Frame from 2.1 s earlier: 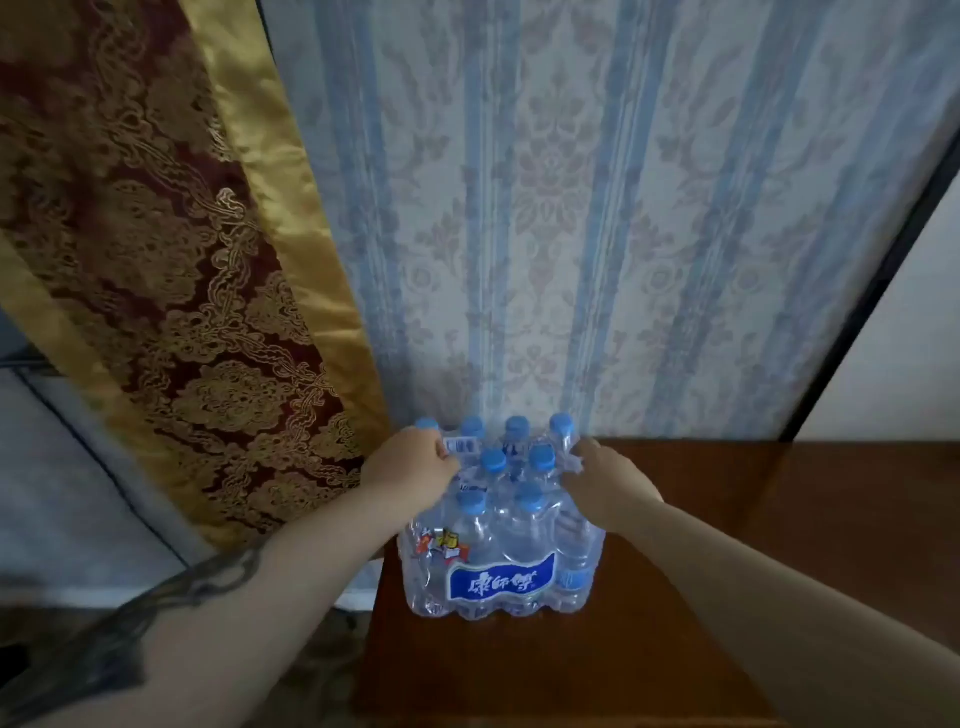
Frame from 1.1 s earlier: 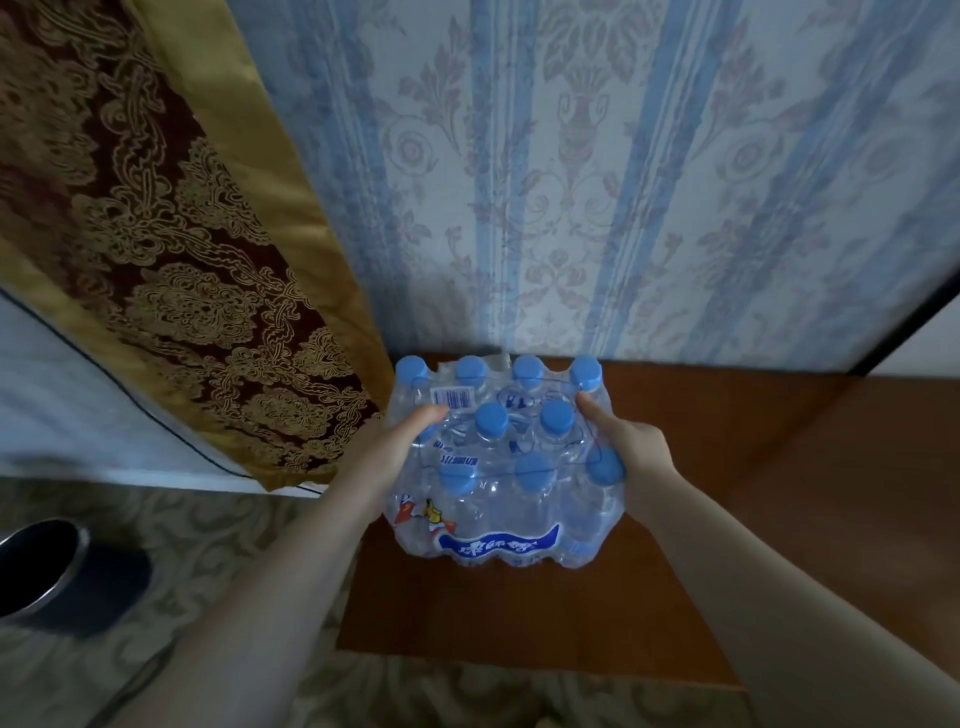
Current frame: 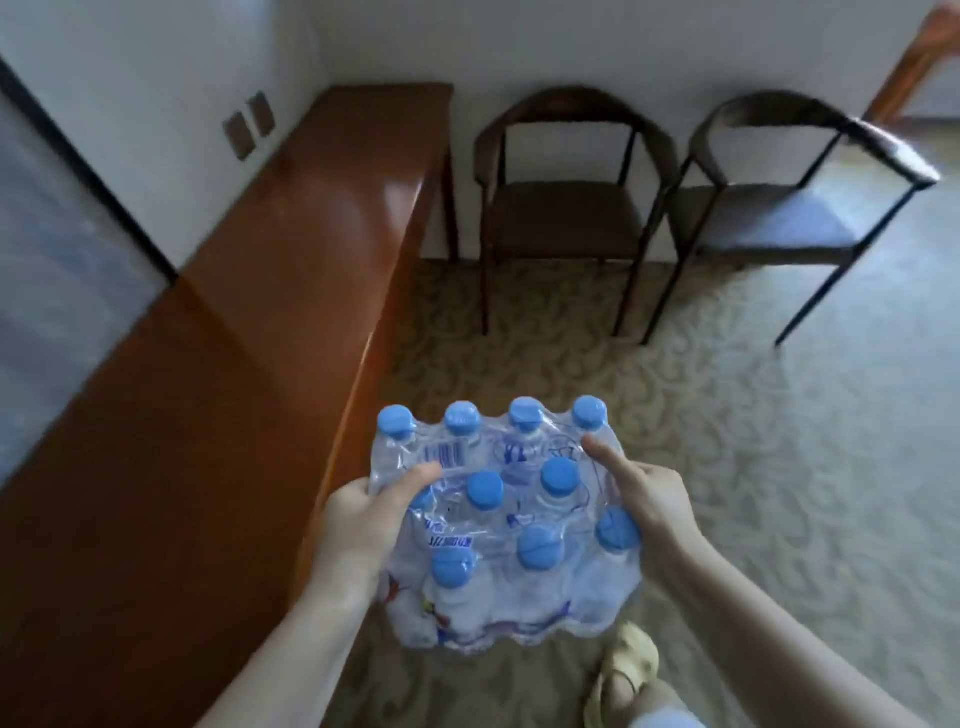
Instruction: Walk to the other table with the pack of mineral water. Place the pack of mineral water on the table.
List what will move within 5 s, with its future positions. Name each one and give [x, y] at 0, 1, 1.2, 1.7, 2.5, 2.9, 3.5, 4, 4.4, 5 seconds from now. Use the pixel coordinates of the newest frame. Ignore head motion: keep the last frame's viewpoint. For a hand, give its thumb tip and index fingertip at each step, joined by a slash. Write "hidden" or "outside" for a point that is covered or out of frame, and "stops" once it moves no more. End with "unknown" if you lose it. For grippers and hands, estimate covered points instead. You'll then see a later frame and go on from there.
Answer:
shrink-wrapped pack of water bottles: [506, 525] outside outside outside outside outside outside outside outside outside
water bottle with blue cap: [485, 501] outside outside outside outside outside outside outside outside outside
water bottle with blue cap: [558, 491] outside outside outside outside outside outside outside outside outside
left hand: [440, 469]/[434, 489] outside outside outside outside outside outside outside outside outside
right hand: [580, 435]/[589, 494] outside outside outside outside outside outside outside outside outside

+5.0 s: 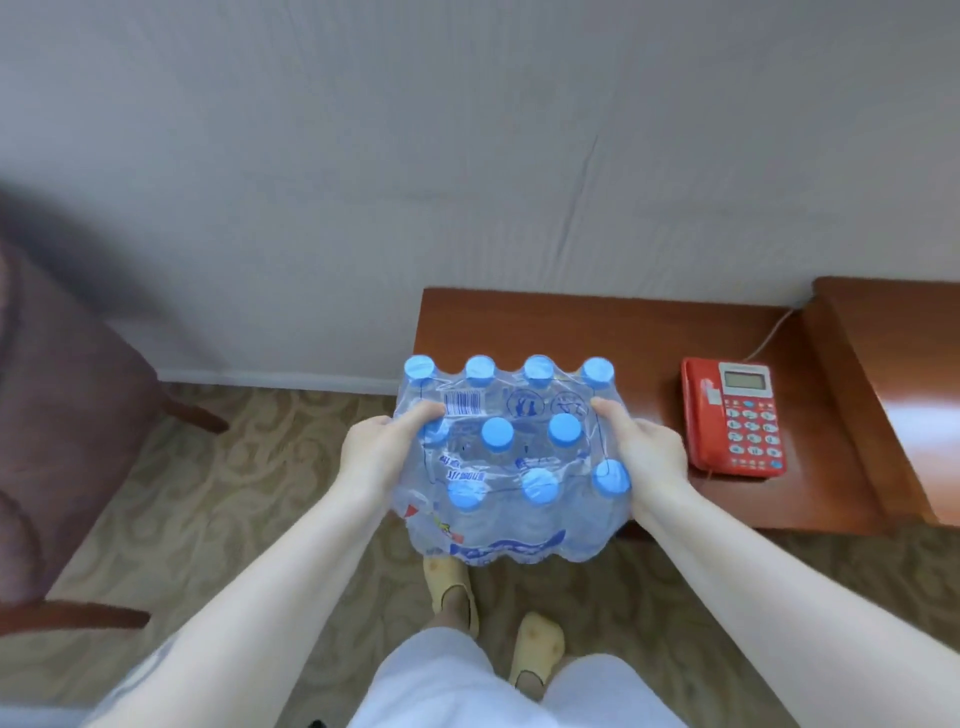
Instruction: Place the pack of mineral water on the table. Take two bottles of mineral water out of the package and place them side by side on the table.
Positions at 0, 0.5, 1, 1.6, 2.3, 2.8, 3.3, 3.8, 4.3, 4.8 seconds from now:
shrink-wrapped pack of water bottles: [510, 465] [471, 390] [467, 408] stops
water bottle with blue cap: [497, 444] [461, 382] [461, 400] [461, 395] [454, 365] [445, 343] [451, 300] [477, 238] [521, 245] [530, 303]
water bottle with blue cap: [562, 441] [510, 381] [511, 400] [508, 394] [504, 379] [500, 353] [512, 306] [563, 238] [601, 250] [591, 309]
left hand: [445, 405]/[431, 436] [423, 346]/[405, 372] [421, 360]/[402, 388] [470, 398]/[468, 376] [462, 373]/[445, 344] [453, 342]/[434, 312] [479, 276]/[460, 252] [495, 208]/[459, 185] [539, 208]/[514, 195] [547, 264]/[529, 255]
right hand: [593, 397]/[599, 433] [539, 356]/[547, 391] [535, 371]/[543, 408] [496, 398]/[504, 370] [498, 379]/[500, 354] [501, 355]/[513, 326] [514, 291]/[542, 271] [576, 181]/[615, 181] [598, 214]/[632, 204] [590, 277]/[620, 272]

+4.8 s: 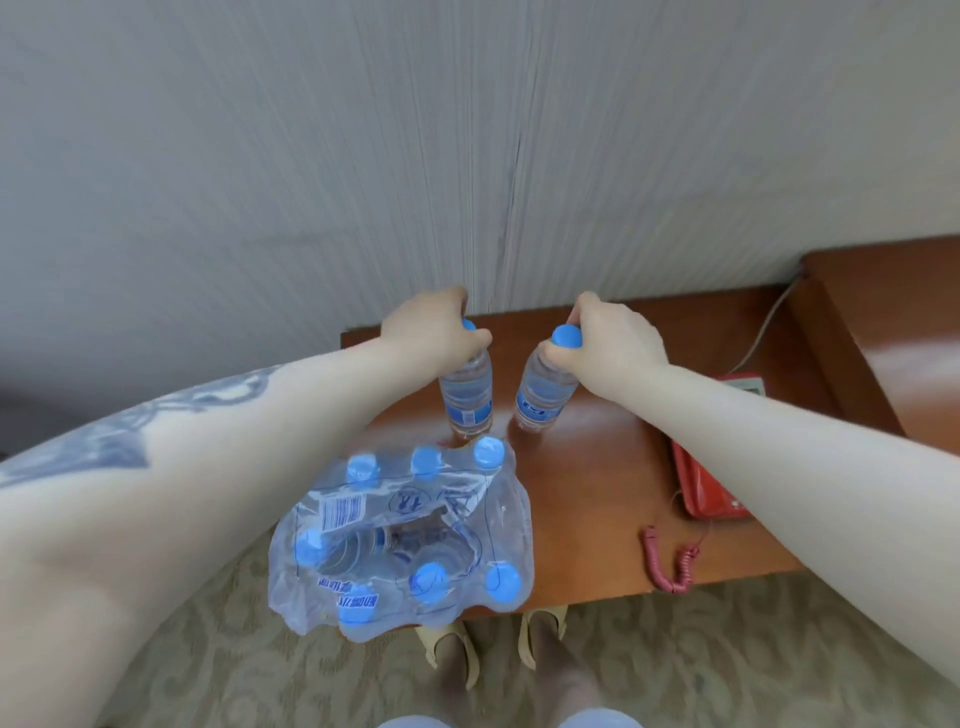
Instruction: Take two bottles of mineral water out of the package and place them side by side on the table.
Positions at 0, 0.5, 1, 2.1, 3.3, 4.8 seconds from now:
water bottle with blue cap: [466, 384] [489, 321] [501, 291] stops
water bottle with blue cap: [547, 383] [556, 329] [551, 287] [542, 284] stops
left hand: [480, 326]/[454, 318] [493, 278]/[465, 282] [507, 241]/[484, 245] [502, 272]/[492, 238] [510, 274]/[486, 243] [514, 272]/[484, 247]
right hand: [540, 341]/[579, 326] [552, 304]/[585, 294] [546, 253]/[574, 247] [536, 271]/[546, 249] [531, 276]/[549, 245] [526, 277]/[554, 250]

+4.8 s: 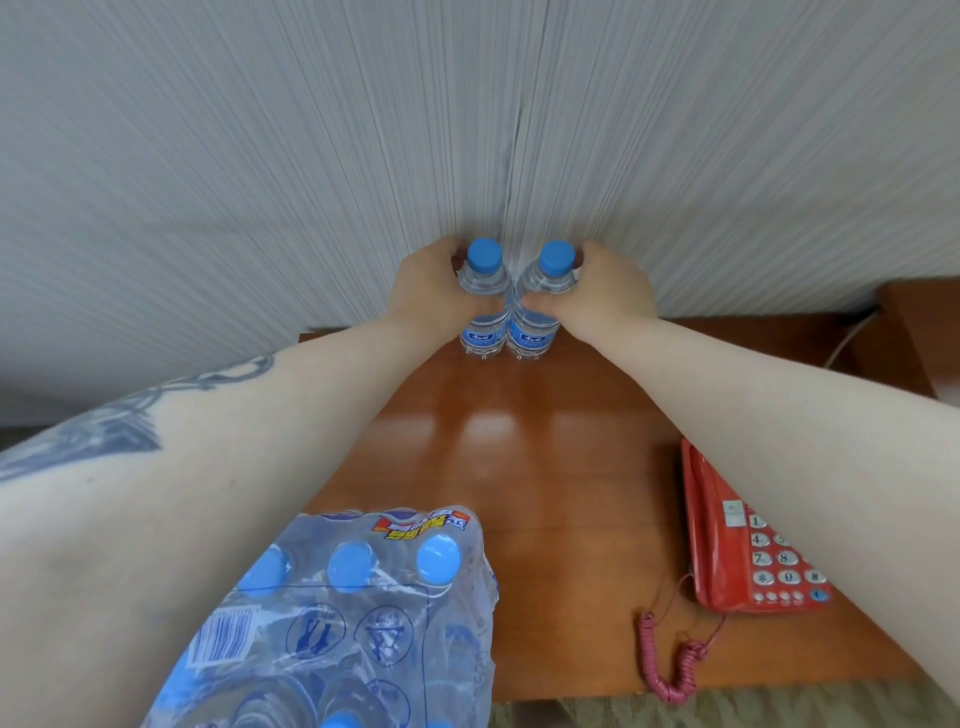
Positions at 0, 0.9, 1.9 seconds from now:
left hand: [506, 289]/[472, 250] [494, 306]/[472, 260] [498, 306]/[463, 257]

